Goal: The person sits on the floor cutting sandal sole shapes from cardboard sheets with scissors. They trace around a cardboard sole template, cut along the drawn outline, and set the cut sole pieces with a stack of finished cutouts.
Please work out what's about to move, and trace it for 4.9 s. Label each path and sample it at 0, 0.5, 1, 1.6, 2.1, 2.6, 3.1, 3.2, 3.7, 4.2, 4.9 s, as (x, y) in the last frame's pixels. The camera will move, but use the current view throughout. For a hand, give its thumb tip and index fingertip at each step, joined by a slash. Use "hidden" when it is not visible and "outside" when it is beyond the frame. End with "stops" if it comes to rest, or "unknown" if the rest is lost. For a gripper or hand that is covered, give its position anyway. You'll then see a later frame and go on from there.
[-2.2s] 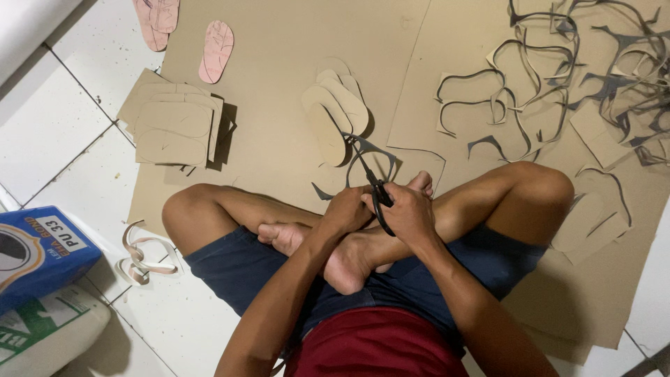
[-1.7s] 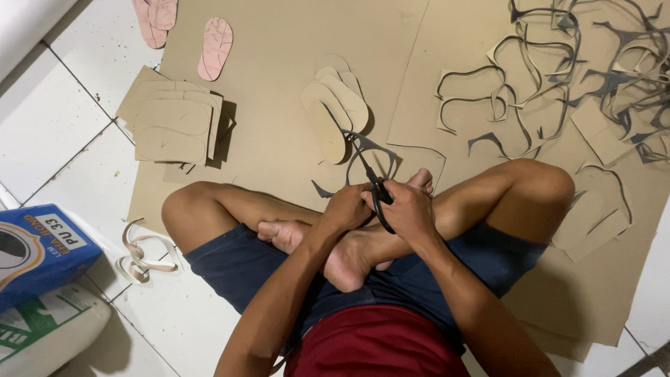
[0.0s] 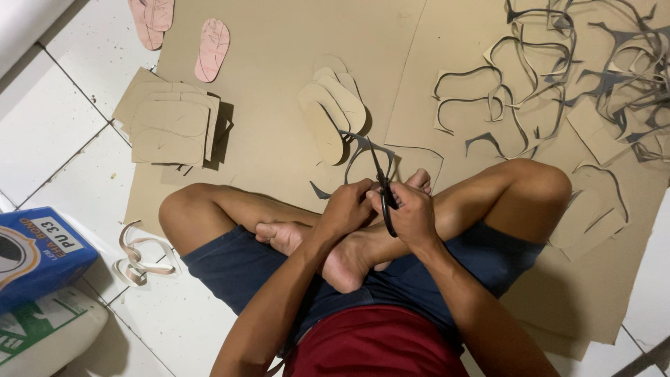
black scissors: (383, 186) (388, 186) (394, 188) (384, 189) (371, 191) (363, 194) (366, 191) (369, 192) (380, 190) (409, 199) (473, 87)
tan sole cutout with dark underside: (323, 133) (323, 133) (323, 133) (323, 133) (323, 133) (323, 133) (323, 133) (323, 133) (323, 133) (526, 92) (467, 92)
dark looped cardboard offcut: (365, 147) (365, 147) (365, 147) (365, 147) (365, 147) (365, 147) (365, 147) (365, 147) (361, 146) (520, 143) hidden
left hand: (375, 195)/(374, 192) (313, 163)/(311, 160) (322, 168)/(312, 152) (307, 135)/(279, 112) (299, 140)/(276, 119) (314, 138)/(307, 133) (328, 85)/(309, 85) (325, 91)/(299, 85) (353, 201)/(349, 186) (495, 112)/(491, 78) (339, 214)/(337, 202)
right hand: (370, 194)/(382, 193) (373, 195)/(385, 193) (379, 193)/(390, 200) (367, 194)/(376, 202) (358, 198)/(369, 202) (351, 201)/(365, 206) (353, 197)/(364, 197) (356, 194)/(367, 195) (368, 194)/(370, 196) (391, 194)/(387, 197) (471, 100)/(483, 95)

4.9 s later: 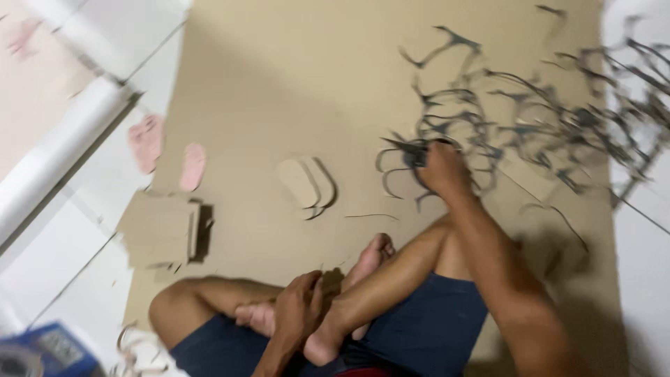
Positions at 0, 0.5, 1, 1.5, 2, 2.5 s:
black scissors: (419, 150) (469, 163) (433, 142) (435, 128) (459, 122) (396, 231)
tan sole cutout with dark underside: (415, 155) (432, 142) (434, 132) (435, 123) (436, 116) (354, 223)
left hand: (321, 283)/(318, 271) (331, 271)/(330, 261) (336, 267)/(334, 262) (335, 263)/(332, 262) (337, 262)/(335, 258) (361, 245)/(359, 244)
right hand: (420, 161)/(429, 154) (452, 153)/(462, 154) (433, 152)/(445, 143) (438, 135)/(452, 135) (450, 131)/(460, 132) (381, 235)/(388, 232)

